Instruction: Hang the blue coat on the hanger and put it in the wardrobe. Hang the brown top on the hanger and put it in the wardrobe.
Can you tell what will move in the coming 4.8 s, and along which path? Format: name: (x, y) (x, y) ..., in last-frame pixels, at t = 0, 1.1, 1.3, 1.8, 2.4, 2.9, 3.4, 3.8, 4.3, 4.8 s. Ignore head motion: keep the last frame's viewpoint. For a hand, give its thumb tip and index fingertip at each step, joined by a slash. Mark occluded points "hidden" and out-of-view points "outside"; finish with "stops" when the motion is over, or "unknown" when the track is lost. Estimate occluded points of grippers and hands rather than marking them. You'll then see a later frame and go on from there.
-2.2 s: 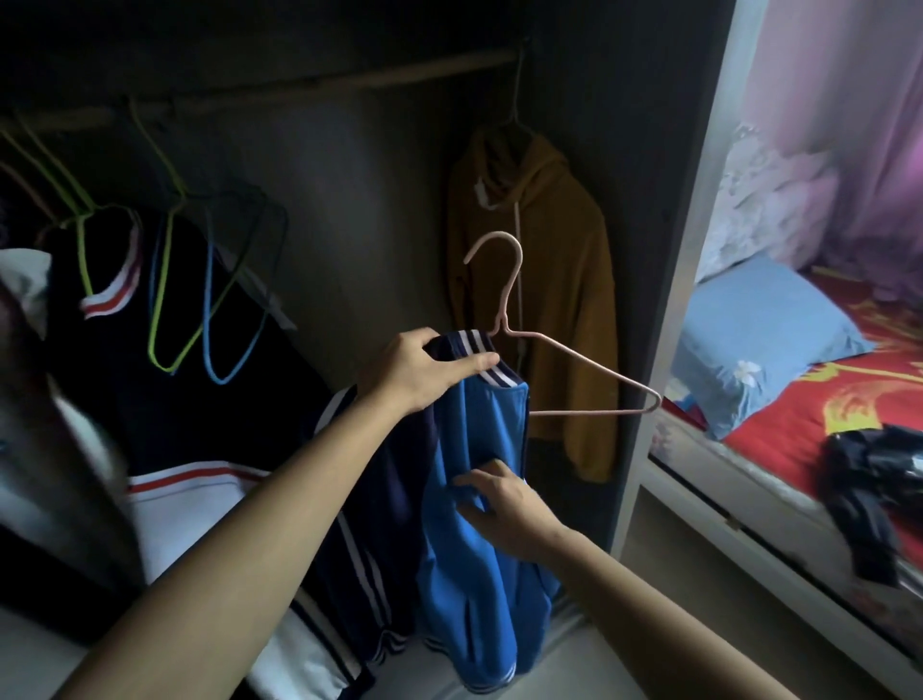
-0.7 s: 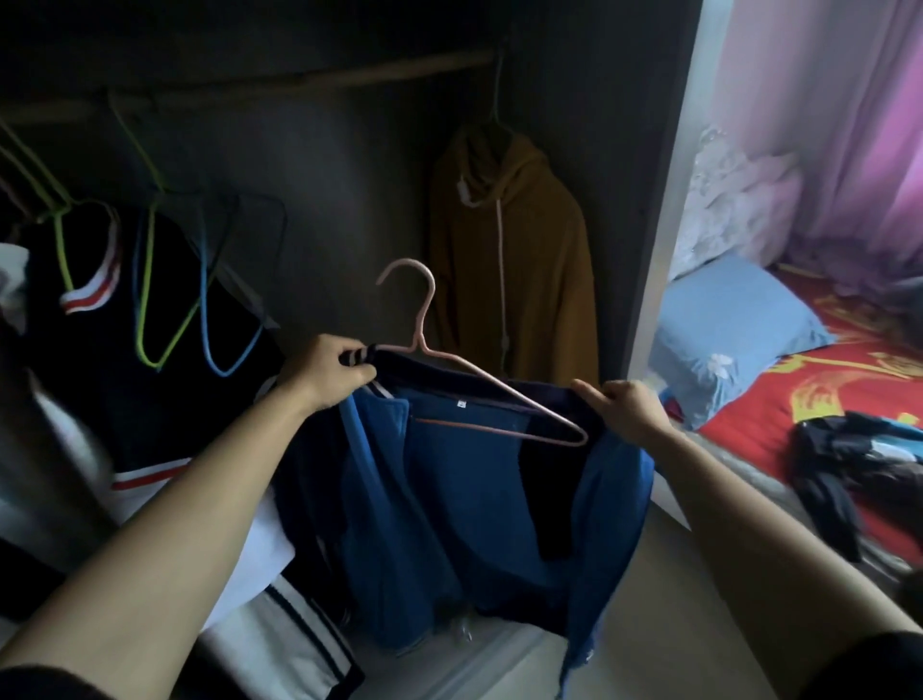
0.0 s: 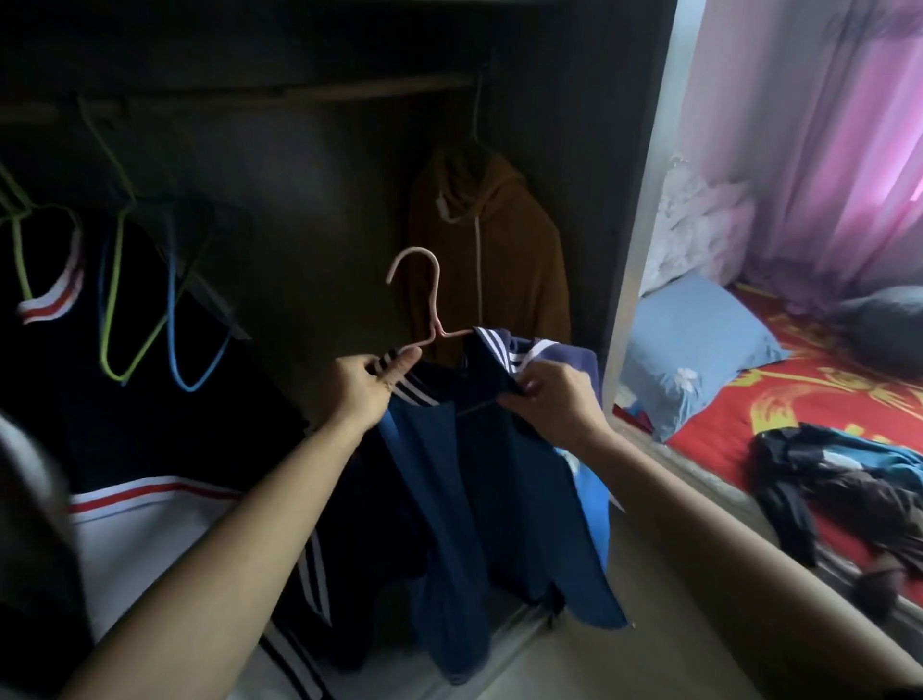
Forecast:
blue jacket with striped navy sleeves: (469, 491) (472, 458) (482, 442) (477, 348) (463, 322) (464, 321) (464, 321) (464, 321) hidden hidden
pink hanger: (436, 332) (387, 249) (392, 225) (417, 123) (432, 139) (424, 146) hidden hidden hidden hidden
left hand: (419, 348)/(395, 374) (359, 269)/(372, 268) (370, 250)/(385, 246) (358, 162)/(358, 126) (351, 159)/(345, 89) (404, 318)/(390, 292) (589, 478)/(580, 439) (833, 496)/(812, 452) (877, 455)/(861, 424) (872, 471)/(870, 457)
right hand: (503, 394)/(525, 402) (474, 269)/(509, 277) (474, 239)/(506, 244) (474, 143)/(490, 152) (457, 185)/(473, 187) (488, 344)/(503, 305) (655, 505)/(688, 481) (907, 537)/outside outside outside

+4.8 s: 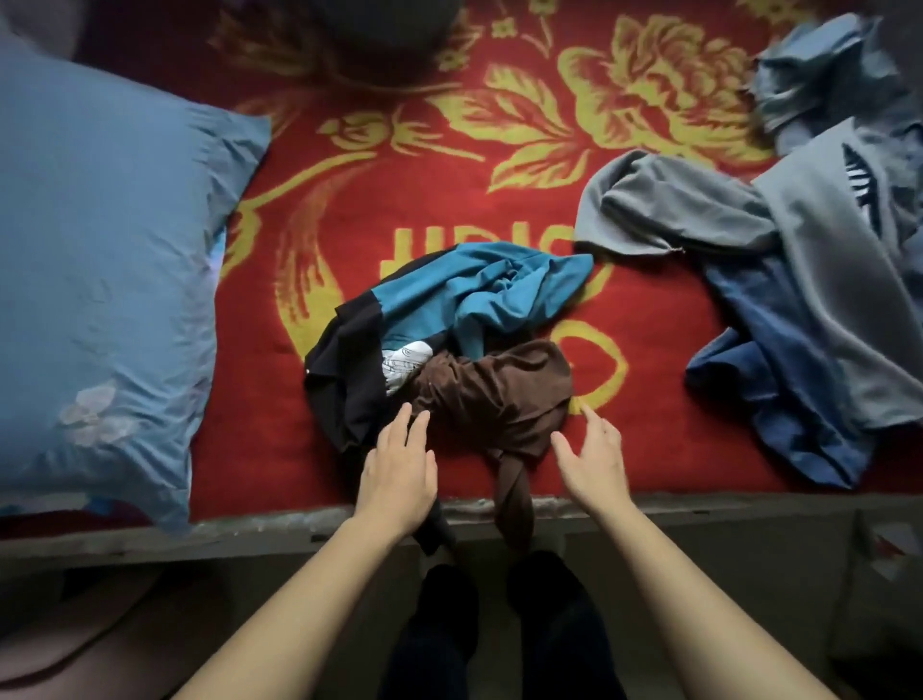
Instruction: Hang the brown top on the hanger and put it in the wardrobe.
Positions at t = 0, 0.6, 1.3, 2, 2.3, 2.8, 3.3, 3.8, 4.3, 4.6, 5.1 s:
brown long-sleeved top: (498, 393) (506, 379) (560, 95) (485, 320) (464, 351) (502, 333) (419, 332) (446, 359) (536, 380) (505, 365) (588, 308)
left hand: (432, 450)/(421, 405) (445, 370)/(447, 381) outside (193, 217)/(230, 193) (236, 278)/(248, 249) (489, 297)/(497, 295) (258, 208)/(259, 253) (196, 286)/(229, 206) (323, 165)/(348, 184) (329, 147)/(416, 76) (368, 342)/(403, 330)
right hand: (556, 435)/(587, 406) (579, 356)/(571, 376) outside (728, 110)/(674, 72) (653, 89)/(671, 173) (567, 57)/(461, 36) (569, 112)/(653, 220) (671, 206)/(654, 201) (651, 306)/(741, 79) (506, 193)/(516, 191) unknown

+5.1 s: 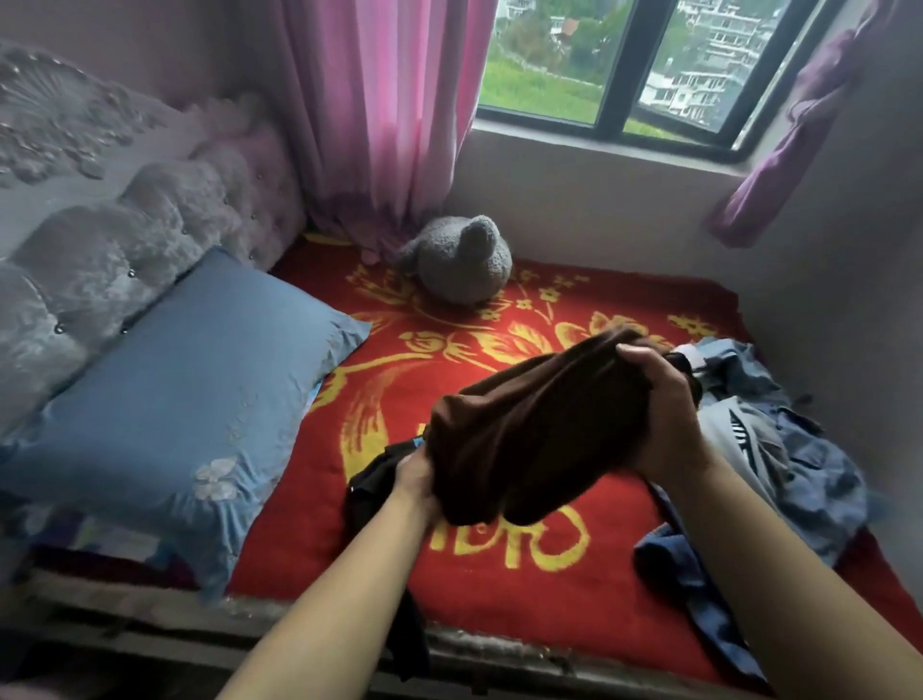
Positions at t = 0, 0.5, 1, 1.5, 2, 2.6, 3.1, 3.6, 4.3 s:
brown long-sleeved top: (541, 430) (526, 495) outside hidden hidden hidden hidden hidden hidden
left hand: (448, 435)/(459, 438) (533, 452)/(535, 401) outside unknown
right hand: (607, 349)/(577, 355) (561, 446)/(542, 386) (290, 657)/(321, 663) unknown

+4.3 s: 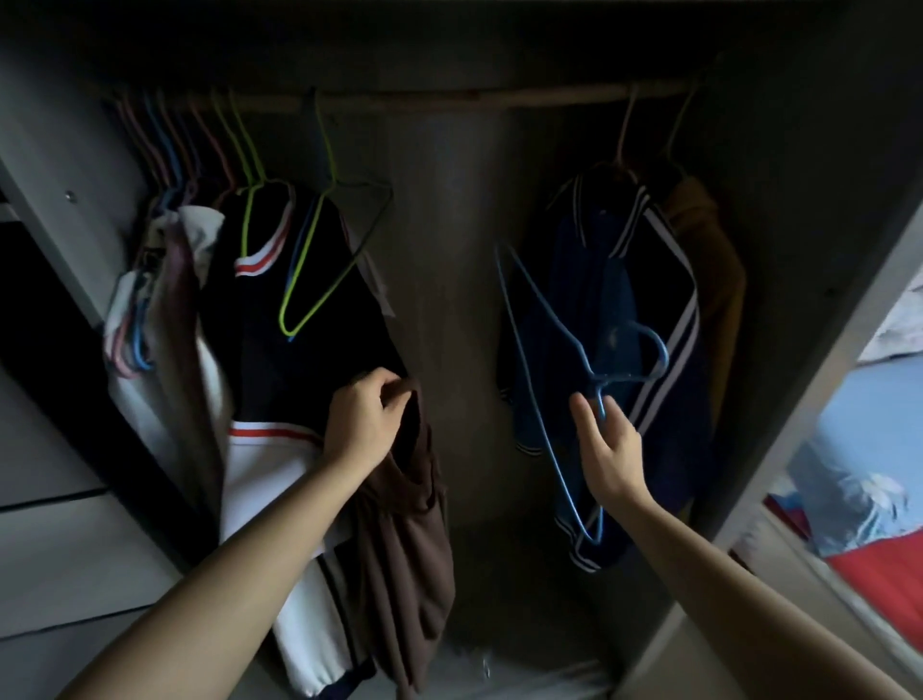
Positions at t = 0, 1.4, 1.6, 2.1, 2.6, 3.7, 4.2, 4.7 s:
brown long-sleeved top: (404, 548) (509, 541) (510, 539) (500, 536) (514, 536) (530, 504) (531, 522) (533, 559)
blue hanger: (577, 387) (581, 487) (587, 493) (607, 488) (620, 501) (621, 476) (577, 401) (573, 392)
left hand: (404, 393)/(399, 389) (510, 411)/(491, 413) (504, 416)/(489, 418) (456, 454)/(473, 438) (482, 415)/(485, 414) (520, 413)/(523, 389) (534, 359)/(535, 380) (539, 357)/(536, 367)
right hand: (576, 395)/(591, 430) (575, 446)/(587, 474) (565, 459)/(563, 443) (572, 431)/(566, 437) (585, 458)/(592, 489) (586, 415)/(574, 430) (607, 415)/(627, 390) (531, 489)/(544, 484)

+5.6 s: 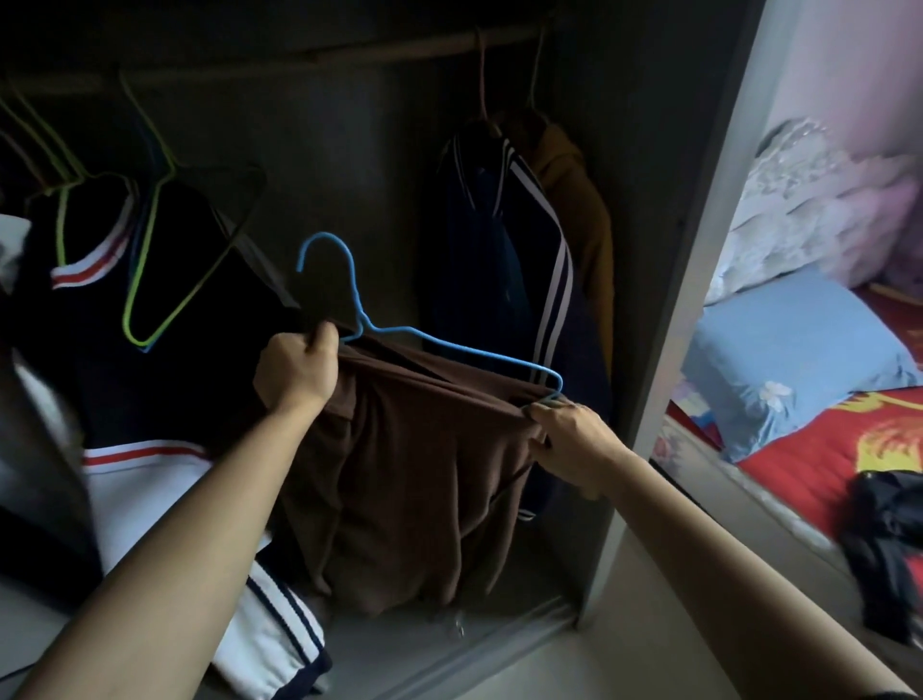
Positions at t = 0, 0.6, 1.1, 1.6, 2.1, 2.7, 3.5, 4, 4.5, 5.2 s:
brown long-sleeved top: (411, 476) (421, 477) (453, 484) (503, 490) (544, 477) (497, 506) (443, 480) (459, 301) (451, 259) (430, 293)
blue hanger: (372, 335) (351, 328) (451, 345) (509, 353) (536, 304) (522, 321) (481, 297) (433, 121) (451, 108) hidden
left hand: (324, 321)/(314, 352) (308, 320)/(307, 355) (412, 329)/(394, 360) (399, 374)/(382, 392) (390, 407)/(390, 392) (368, 379)/(380, 378) (407, 316)/(416, 309) (349, 151)/(345, 88) (361, 153)/(346, 66) (389, 417)/(375, 383)
right hand: (532, 437)/(524, 421) (549, 416)/(543, 404) (477, 377)/(478, 346) (510, 352)/(516, 366) (531, 295)/(551, 320) (522, 323)/(528, 341) (489, 302)/(490, 308) (433, 124)/(435, 132) (451, 120)/(453, 126) (489, 436)/(517, 402)

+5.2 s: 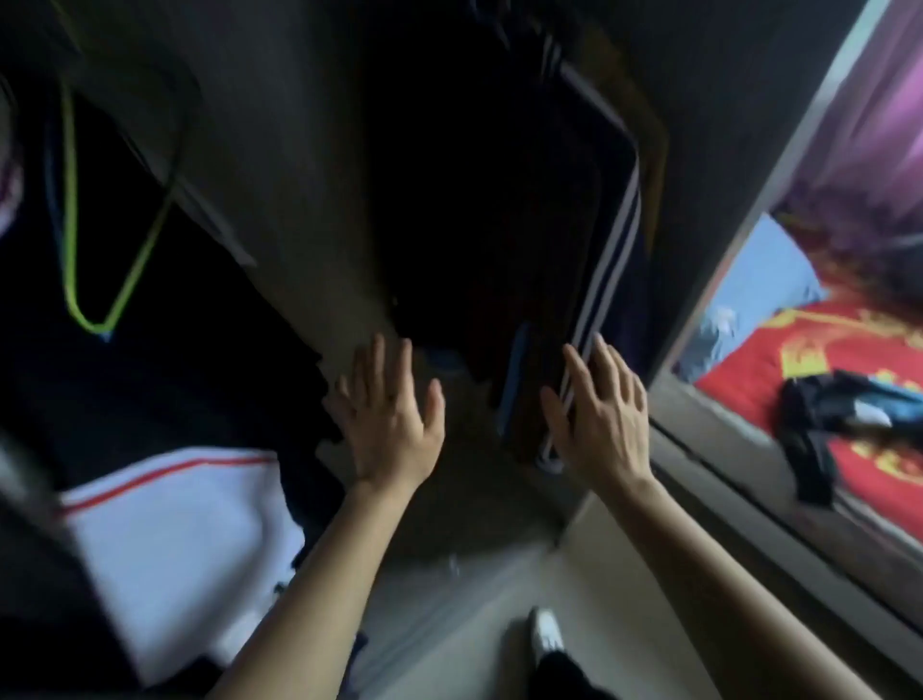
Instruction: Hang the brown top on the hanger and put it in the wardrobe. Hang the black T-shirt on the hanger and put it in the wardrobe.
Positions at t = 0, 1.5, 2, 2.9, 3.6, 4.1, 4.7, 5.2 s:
black and teal T-shirt: (844, 416) (844, 416) (844, 416) (898, 475) (889, 497) (864, 507) outside outside
left hand: (433, 384)/(406, 346) outside/(909, 352) (831, 406)/(815, 384) (872, 418)/(868, 406) (896, 461)/(877, 456) (897, 468)/(885, 460) outside (911, 388)/(884, 389)
right hand: (552, 392)/(574, 351) outside (917, 417)/outside outside outside outside outside outside

